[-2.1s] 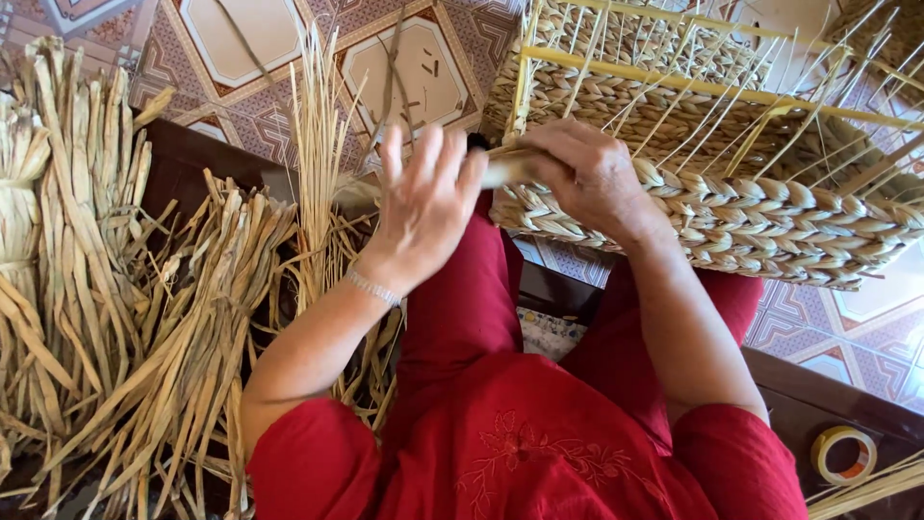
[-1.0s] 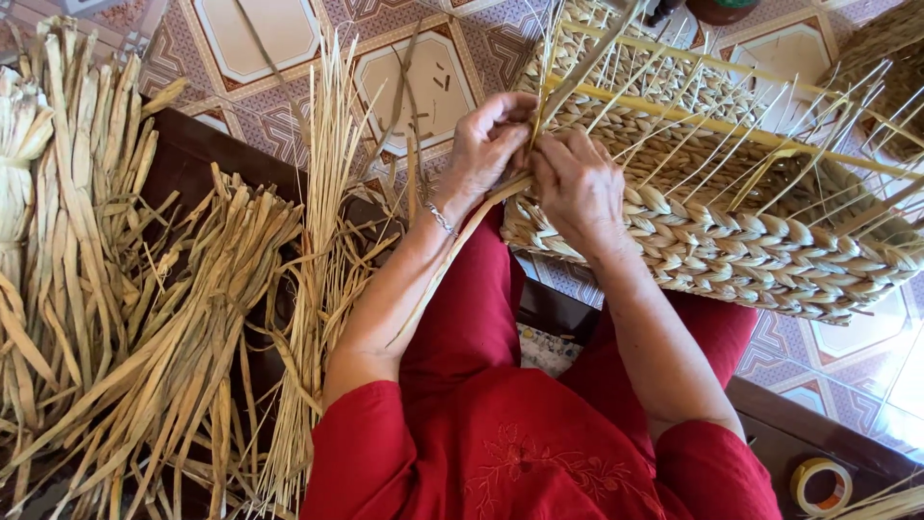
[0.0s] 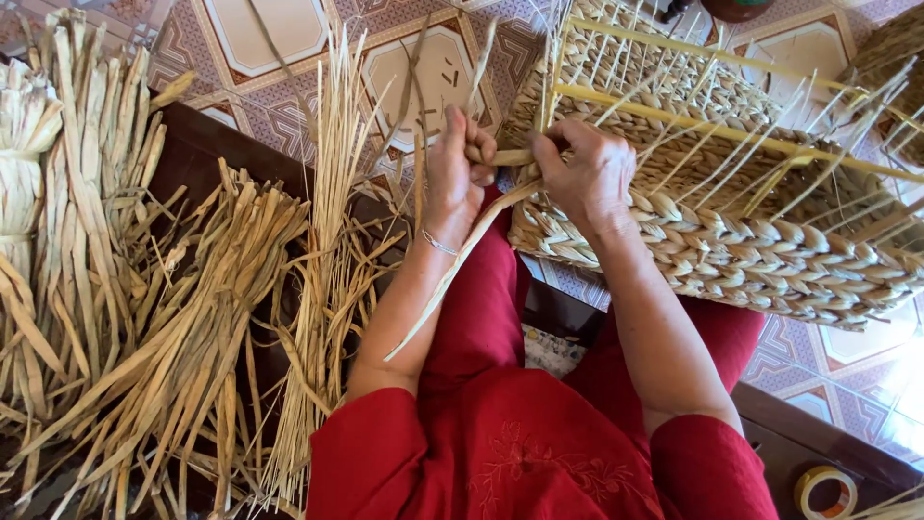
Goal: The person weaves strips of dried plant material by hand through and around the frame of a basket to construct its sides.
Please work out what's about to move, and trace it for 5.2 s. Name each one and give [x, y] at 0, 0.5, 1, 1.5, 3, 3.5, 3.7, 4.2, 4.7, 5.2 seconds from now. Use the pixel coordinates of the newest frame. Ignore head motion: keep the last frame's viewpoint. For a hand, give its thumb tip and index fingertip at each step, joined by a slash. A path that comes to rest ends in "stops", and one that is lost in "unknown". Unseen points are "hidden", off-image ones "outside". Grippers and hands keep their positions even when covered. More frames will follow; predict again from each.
woven basket with yellow frame: [710, 191] [711, 188] [706, 187] [707, 182] [736, 193] [758, 201] [743, 213] [697, 208] [716, 219] [718, 219]
left hand: [452, 110]/[477, 135] [455, 131]/[475, 138] [535, 215]/[492, 163] [513, 148]/[512, 144] [546, 147]/[545, 150] [580, 146]/[570, 143] [574, 154]/[568, 151] [535, 139]/[524, 112] [552, 166]/[558, 156] [542, 168]/[545, 150]
right hand: [534, 133]/[545, 143] [542, 156]/[551, 134] [558, 146]/[552, 132] [559, 142]/[557, 135] [580, 170]/[583, 160] [864, 307]/[914, 305] [851, 307]/[905, 304] [785, 308]/[845, 304] [787, 297]/[815, 286] [579, 187]/[589, 147]

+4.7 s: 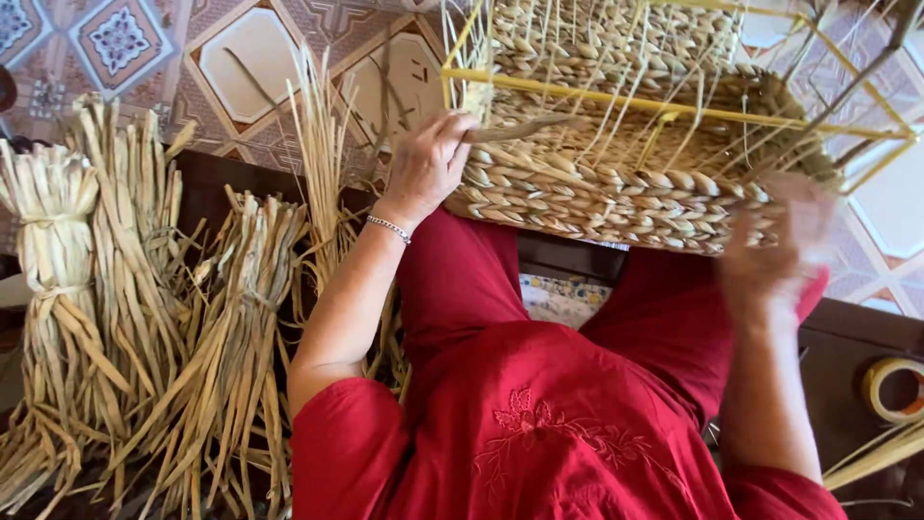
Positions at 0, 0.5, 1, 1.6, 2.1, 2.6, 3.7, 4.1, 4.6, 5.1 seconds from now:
left hand: [475, 134]/[474, 123] [465, 138]/[461, 119] [463, 130]/[460, 115] [467, 137]/[466, 120] [473, 130]/[470, 115] [477, 150]/[473, 136] [472, 155]/[497, 139] [496, 135]/[494, 130] [503, 143]/[507, 134] [509, 147]/[510, 132]
right hand: [747, 209]/[767, 191] [501, 148]/[501, 105] [485, 147]/[490, 121] [481, 136]/[477, 132] [490, 154]/[480, 144] [520, 141]/[536, 128] [525, 150]/[527, 146] [526, 157]/[527, 137] [512, 164]/[509, 150] [536, 144]/[544, 120]

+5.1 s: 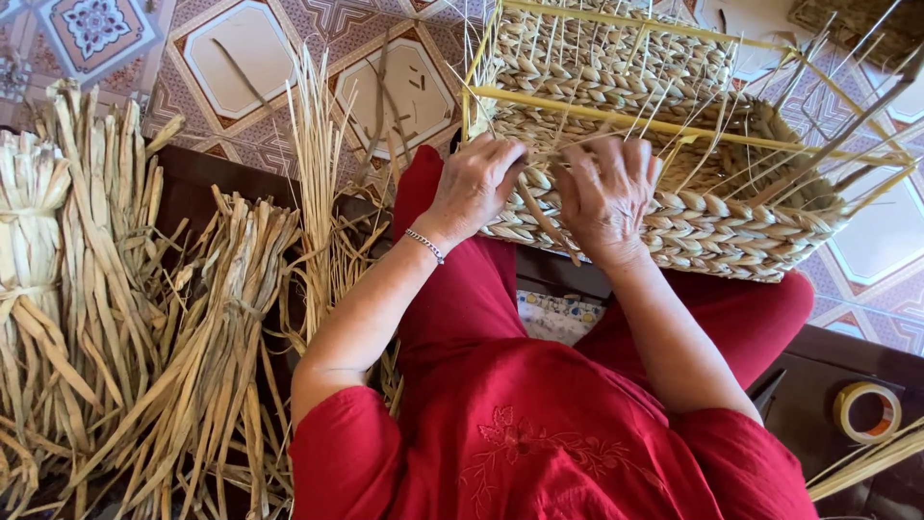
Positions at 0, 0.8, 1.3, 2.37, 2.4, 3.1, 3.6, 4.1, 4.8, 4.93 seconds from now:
woven basket with yellow frame: [661, 162] [651, 159] [655, 163] [635, 185] [636, 186] [613, 182] [559, 192] [575, 188] [634, 182] [658, 179]
dried plant strip: hidden hidden hidden hidden hidden hidden hidden [260, 233] [641, 229] [861, 264]
left hand: [523, 165]/[525, 150] [520, 174]/[514, 166] [514, 152]/[512, 146] [464, 152]/[463, 151] [465, 153]/[463, 151] [451, 157]/[446, 140] [247, 246]/[255, 234] [257, 230]/[252, 225] [504, 169]/[500, 152] [538, 157]/[537, 135]
right hand: [553, 164]/[562, 141] [544, 168]/[567, 162] [549, 192]/[573, 188] [758, 258]/[803, 246] [760, 258]/[806, 247] [766, 253]/[810, 247] [571, 206]/[566, 186] [604, 206]/[587, 186] [871, 173]/[805, 163] [871, 175]/[863, 177]

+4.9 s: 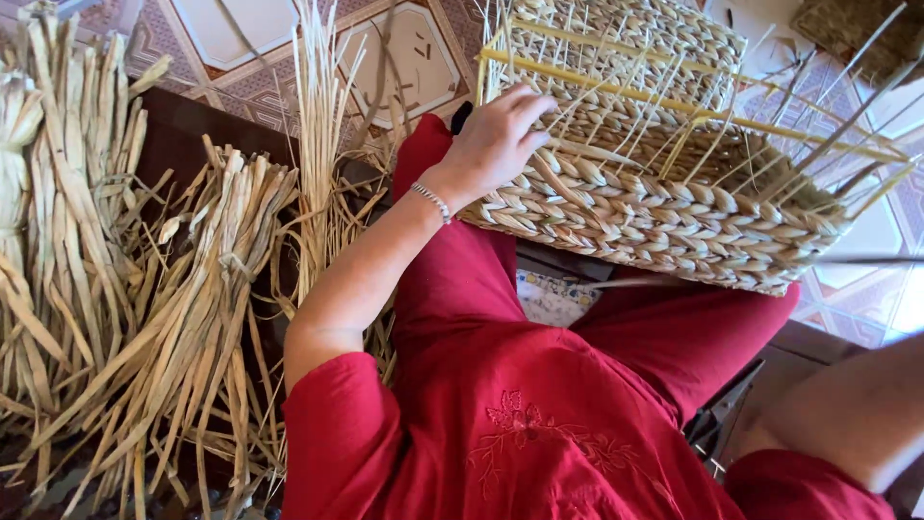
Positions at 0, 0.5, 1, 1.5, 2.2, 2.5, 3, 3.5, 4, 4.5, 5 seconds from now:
woven basket with yellow frame: [664, 166] [667, 165] [665, 167] [670, 164] [671, 170] [668, 170] [669, 163] [662, 161] [604, 156] stops
dried plant strip: [852, 260] [713, 207] [688, 212] [616, 155] [580, 123] [574, 165] [613, 216] [603, 239] [563, 220] [550, 224] [553, 221]
thin dried plant strip: hidden hidden hidden hidden hidden hidden hidden hidden hidden [194, 252] [189, 284]
left hand: [546, 136]/[547, 113] [522, 160]/[513, 154] [522, 145]/[517, 134] [533, 130]/[551, 122] [541, 131]/[533, 104] [548, 160]/[556, 141] [524, 157]/[539, 143] [557, 125]/[551, 110] [244, 171]/[233, 152] [195, 214]/[195, 212] [225, 229]/[206, 225]
right hand: [871, 173]/[860, 176] [576, 151]/[587, 153] [539, 155]/[561, 155] [567, 177]/[565, 159] [555, 162]/[563, 130] [560, 164]/[556, 156] [579, 153]/[608, 148] [577, 165]/[603, 176] [603, 172]/[613, 189] [585, 175]/[603, 188] [588, 170]/[605, 184]

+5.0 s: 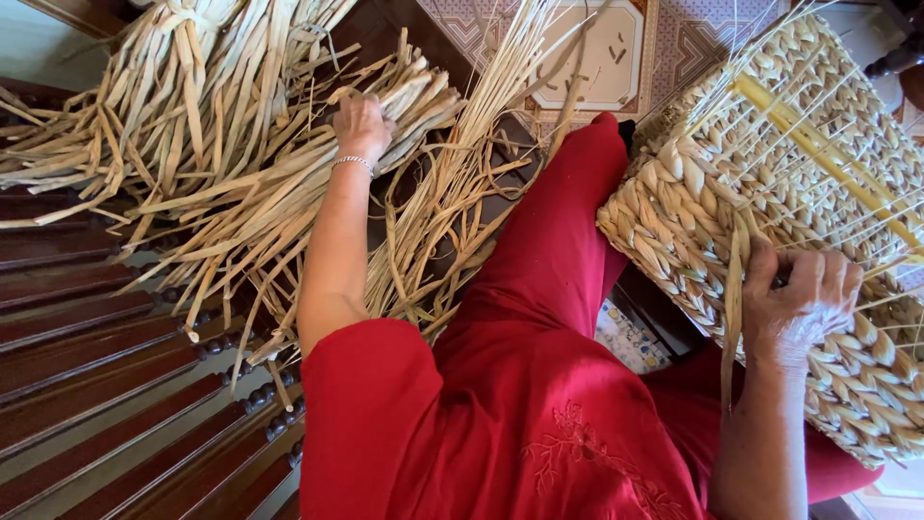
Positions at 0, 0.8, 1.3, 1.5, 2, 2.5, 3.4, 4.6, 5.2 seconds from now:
woven basket with yellow frame: [787, 253] [817, 265] [859, 294] [859, 294] [874, 303] [869, 305] [878, 305] [870, 297] [863, 295]
dried plant strip: [733, 296] [775, 328] outside outside outside [890, 385] hidden hidden hidden
long dried plant strip: [325, 159] [477, 171] [810, 313] [901, 473] outside outside outside [923, 473] outside
thin dried plant strip: [332, 156] [475, 179] [564, 285] [551, 233] [535, 219] stops
left hand: [388, 126]/[374, 113] [570, 156]/[574, 149] [660, 278]/[676, 267] [676, 280]/[687, 253] [759, 223]/[766, 227] [745, 227]/[752, 231] [753, 263]/[789, 246] [804, 206]/[877, 200] [759, 247]/[810, 251]
right hand: [767, 264]/[776, 285] [783, 246]/[787, 247] outside outside [824, 267]/[835, 278] [759, 233]/[786, 250] [824, 281]/[849, 258] [865, 326]/[901, 334] [868, 308]/[895, 317]

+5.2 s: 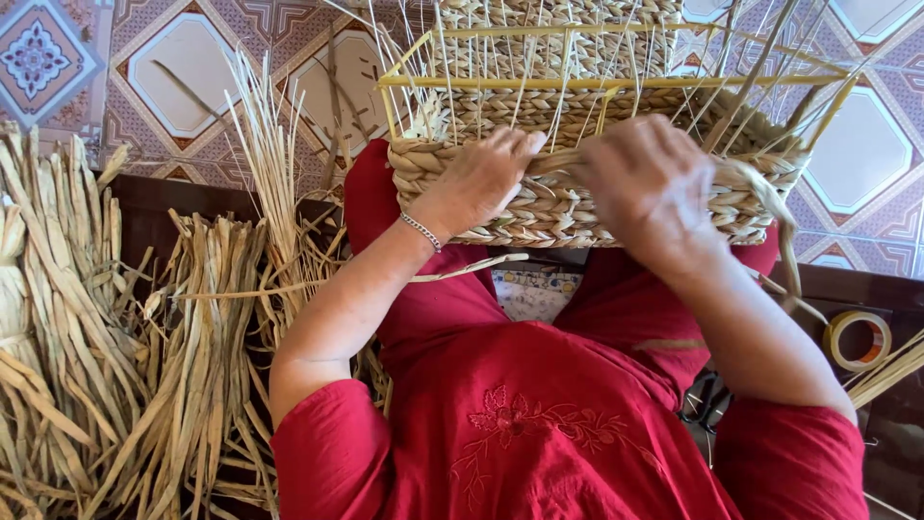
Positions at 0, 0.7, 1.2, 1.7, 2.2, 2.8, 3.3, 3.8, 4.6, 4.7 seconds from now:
long dried plant strip: [765, 195] [654, 259] [773, 188] [758, 227] [771, 238] [746, 256] [731, 263] [732, 272] [714, 242] [714, 242]
thin dried plant strip: [346, 282] [346, 282] [346, 282] [346, 282] [346, 282] [346, 282] [346, 282] [390, 277] [846, 256] [850, 248]
left hand: [514, 157]/[540, 136] [544, 165]/[549, 144] [519, 166]/[516, 164] [523, 126]/[542, 106] [540, 170]/[560, 159] [528, 155]/[547, 149] [518, 149]/[509, 116] [465, 258]/[463, 252] [522, 145]/[526, 116] [535, 145]/[538, 117]
right hand: [569, 165]/[588, 157] [601, 127]/[612, 142] [552, 152]/[584, 150] [570, 215]/[595, 190] [624, 133]/[613, 132] [565, 151]/[610, 149] [606, 176]/[646, 188] [636, 182]/[651, 188] [771, 156]/[771, 155] [775, 144]/[779, 138]

